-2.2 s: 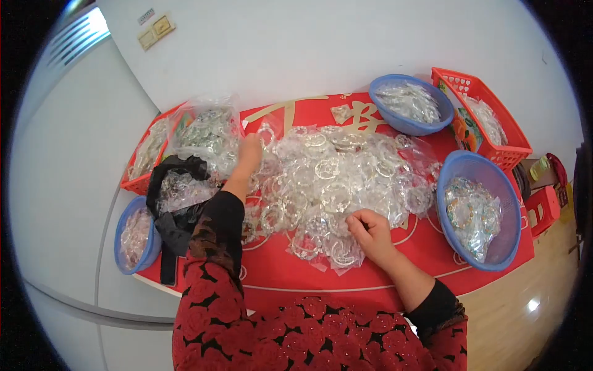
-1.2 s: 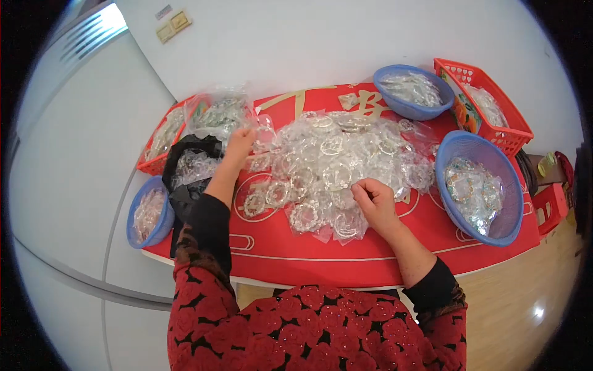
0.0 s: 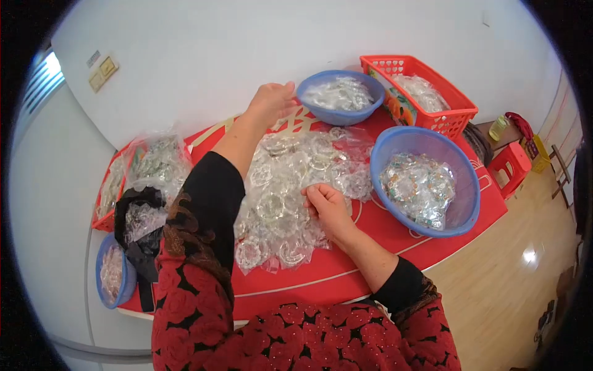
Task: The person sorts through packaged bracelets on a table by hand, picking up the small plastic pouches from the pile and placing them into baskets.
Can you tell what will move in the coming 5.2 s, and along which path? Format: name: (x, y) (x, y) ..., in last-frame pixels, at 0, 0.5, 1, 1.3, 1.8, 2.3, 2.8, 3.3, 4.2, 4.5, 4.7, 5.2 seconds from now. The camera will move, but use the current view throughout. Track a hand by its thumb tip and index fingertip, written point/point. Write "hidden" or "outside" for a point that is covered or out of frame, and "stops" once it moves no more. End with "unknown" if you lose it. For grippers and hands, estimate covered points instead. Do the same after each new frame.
heap of bagged bracelets: (292, 185) (292, 185) (292, 185) (292, 185) (292, 185) (292, 185) (292, 185) (292, 185) (292, 185) (292, 185) (292, 185) (278, 188)
beaded silver bracelet in clear pouch: (250, 253) (250, 253) (250, 253) (253, 252) (271, 226) (289, 214) (277, 217) (276, 223) (302, 91) (291, 110) (372, 71) hidden
left hand: (293, 88)/(292, 92) (208, 215)/(208, 211) (212, 227)/(207, 220) (245, 254)/(243, 234) (260, 230)/(261, 222) (278, 217)/(279, 211) (259, 220)/(261, 220) (254, 227)/(256, 231) (267, 249)/(266, 242) (267, 246)/(266, 241) (269, 246)/(269, 242) (273, 246)/(258, 225)
right hand: (310, 189)/(302, 195) (300, 198)/(294, 204) (296, 203)/(292, 208) (294, 206)/(290, 211) (283, 219)/(281, 225) (304, 196)/(301, 201) (295, 205)/(291, 210) (292, 208)/(289, 212) (314, 77)/(316, 83) (299, 107)/(302, 111) (372, 64)/(370, 65) (300, 165)/(315, 142)

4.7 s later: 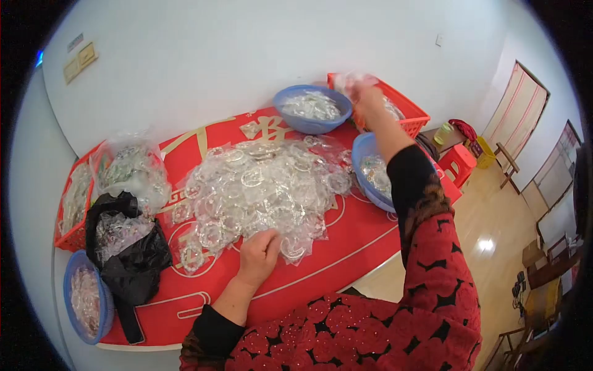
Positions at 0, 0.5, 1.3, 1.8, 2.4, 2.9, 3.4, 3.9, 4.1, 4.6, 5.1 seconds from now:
heap of bagged bracelets: (259, 190) (256, 195) (258, 194) (251, 197) (249, 199) (248, 200) (256, 205) (252, 179) (250, 182) (254, 182) (259, 185)
open silver bangle in clear pouch: (294, 247) (294, 247) (294, 247) (294, 247) (294, 247) (294, 247) (322, 286) (310, 273) (310, 273) hidden hidden
left hand: (278, 240)/(278, 236) (280, 241)/(264, 221) (274, 242)/(248, 212) (275, 241)/(247, 213) (275, 240)/(242, 211) (253, 224)/(210, 203) (266, 297)/(246, 248) (277, 215)/(263, 184) (287, 244)/(285, 215) (263, 235)/(262, 216) (235, 179)/(227, 163)
right hand: (353, 81)/(351, 82) (291, 166)/(300, 146) (306, 136)/(307, 127) (324, 150)/(325, 146) (244, 187)/(252, 165) (249, 196)/(237, 180) (307, 281)/(281, 263) (293, 202)/(274, 189) (301, 202)/(283, 194) (297, 215)/(282, 207) (307, 186)/(298, 166)

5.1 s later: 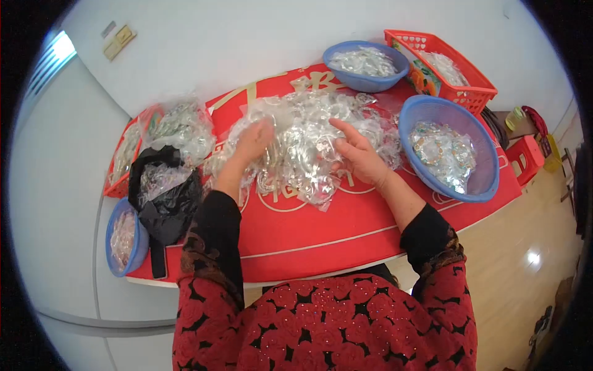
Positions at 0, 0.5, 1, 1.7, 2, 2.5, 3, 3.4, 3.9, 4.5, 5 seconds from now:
heap of bagged bracelets: (306, 141) (291, 138) stops
plain silver bangle in clear pouch: hidden (315, 153) (300, 174) (294, 176) (295, 181) (311, 157) (414, 42) hidden hidden hidden hidden
thin bracelet in clear pouch: hidden hidden (342, 202) (342, 202) (342, 202) (342, 202) (342, 202) (342, 202) (343, 180) hidden hidden
silver bracelet in square pouch: hidden (329, 209) (329, 209) (329, 209) (329, 209) (329, 209) (329, 209) (329, 209) (329, 209) (327, 212) (323, 155)
left hand: (272, 134)/(266, 117) (304, 161)/(300, 148) (290, 171)/(292, 165) (284, 174)/(281, 165) (288, 186)/(287, 180) (271, 176)/(277, 173) (280, 180)/(288, 180) (285, 185)/(289, 185) (291, 188)/(293, 187) (262, 185)/(265, 184) (271, 184)/(269, 168)
right hand: (336, 146)/(332, 123) (331, 165)/(317, 136) (317, 165)/(310, 160) (309, 175)/(311, 175) (306, 172)/(307, 174) (319, 149)/(325, 156) (424, 37)/(420, 40) (351, 172)/(346, 163) (366, 180)/(363, 173) (327, 228)/(314, 216) (324, 147)/(317, 151)

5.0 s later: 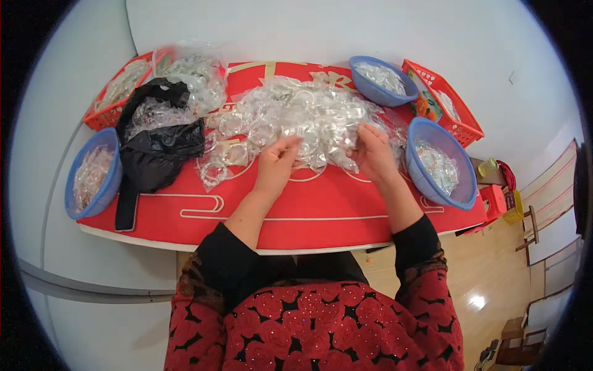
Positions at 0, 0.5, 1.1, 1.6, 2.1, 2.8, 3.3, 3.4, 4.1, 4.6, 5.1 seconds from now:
pinkish bracelet in clear pouch: (306, 148) (311, 155) (315, 155) (313, 158) (305, 159) (215, 198) (76, 176) (76, 176) hidden hidden hidden
shiny bangle in clear pouch: hidden hidden hidden hidden hidden hidden hidden hidden (312, 136) (214, 114) hidden
left hand: (297, 146)/(297, 132) (304, 152)/(301, 156) (303, 151)/(303, 147) (303, 150)/(306, 150) (302, 149)/(302, 148) (291, 162)/(294, 148) (295, 146)/(295, 134) (291, 144)/(290, 133) (299, 148)/(299, 147) (199, 125)/(199, 127) (230, 141)/(227, 130)
right hand: (361, 126)/(353, 127) (324, 146)/(318, 147) (330, 144)/(330, 145) (331, 144)/(326, 150) (324, 152)/(320, 149) (227, 192)/(233, 193) (143, 120)/(146, 122) (180, 130)/(179, 124) (329, 133)/(329, 134) (328, 163)/(323, 167) (334, 152)/(331, 155)

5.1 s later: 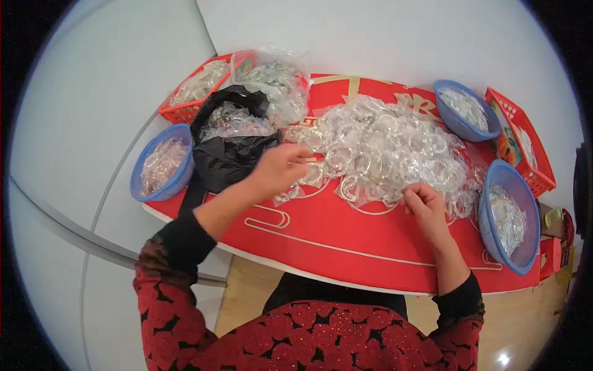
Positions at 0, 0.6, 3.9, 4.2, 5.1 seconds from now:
left hand: (304, 164)/(303, 152) (323, 141)/(322, 137) unknown
right hand: (408, 192)/(404, 195) (393, 210)/(391, 207) unknown

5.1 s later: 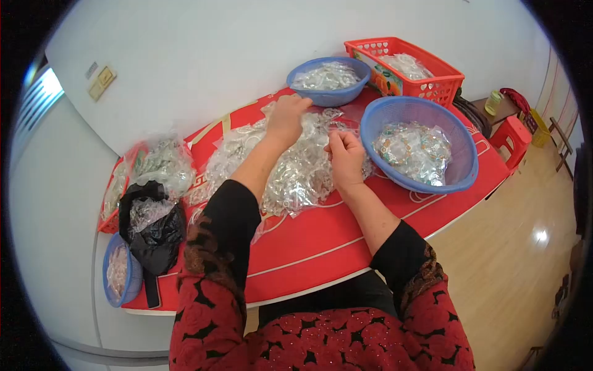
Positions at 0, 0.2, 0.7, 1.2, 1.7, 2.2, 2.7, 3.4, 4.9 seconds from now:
silver bracelet in clear pouch: hidden hidden (249, 131) (252, 197) (257, 205) (248, 205) (256, 210) (261, 218) hidden
left hand: (302, 114)/(312, 106) (304, 129)/(319, 125) (247, 134)/(245, 133) (245, 197)/(243, 187) (241, 206)/(239, 197) (240, 208)/(240, 198) (245, 209)/(247, 204) (252, 216)/(254, 211) (267, 229)/(266, 226)
right hand: (332, 133)/(328, 138) (333, 129)/(329, 133) (313, 146)/(311, 149) (274, 193)/(273, 184) (270, 194)/(271, 189) (263, 208)/(262, 197) (262, 199)/(261, 199) (267, 203)/(269, 205) (254, 203)/(243, 191)

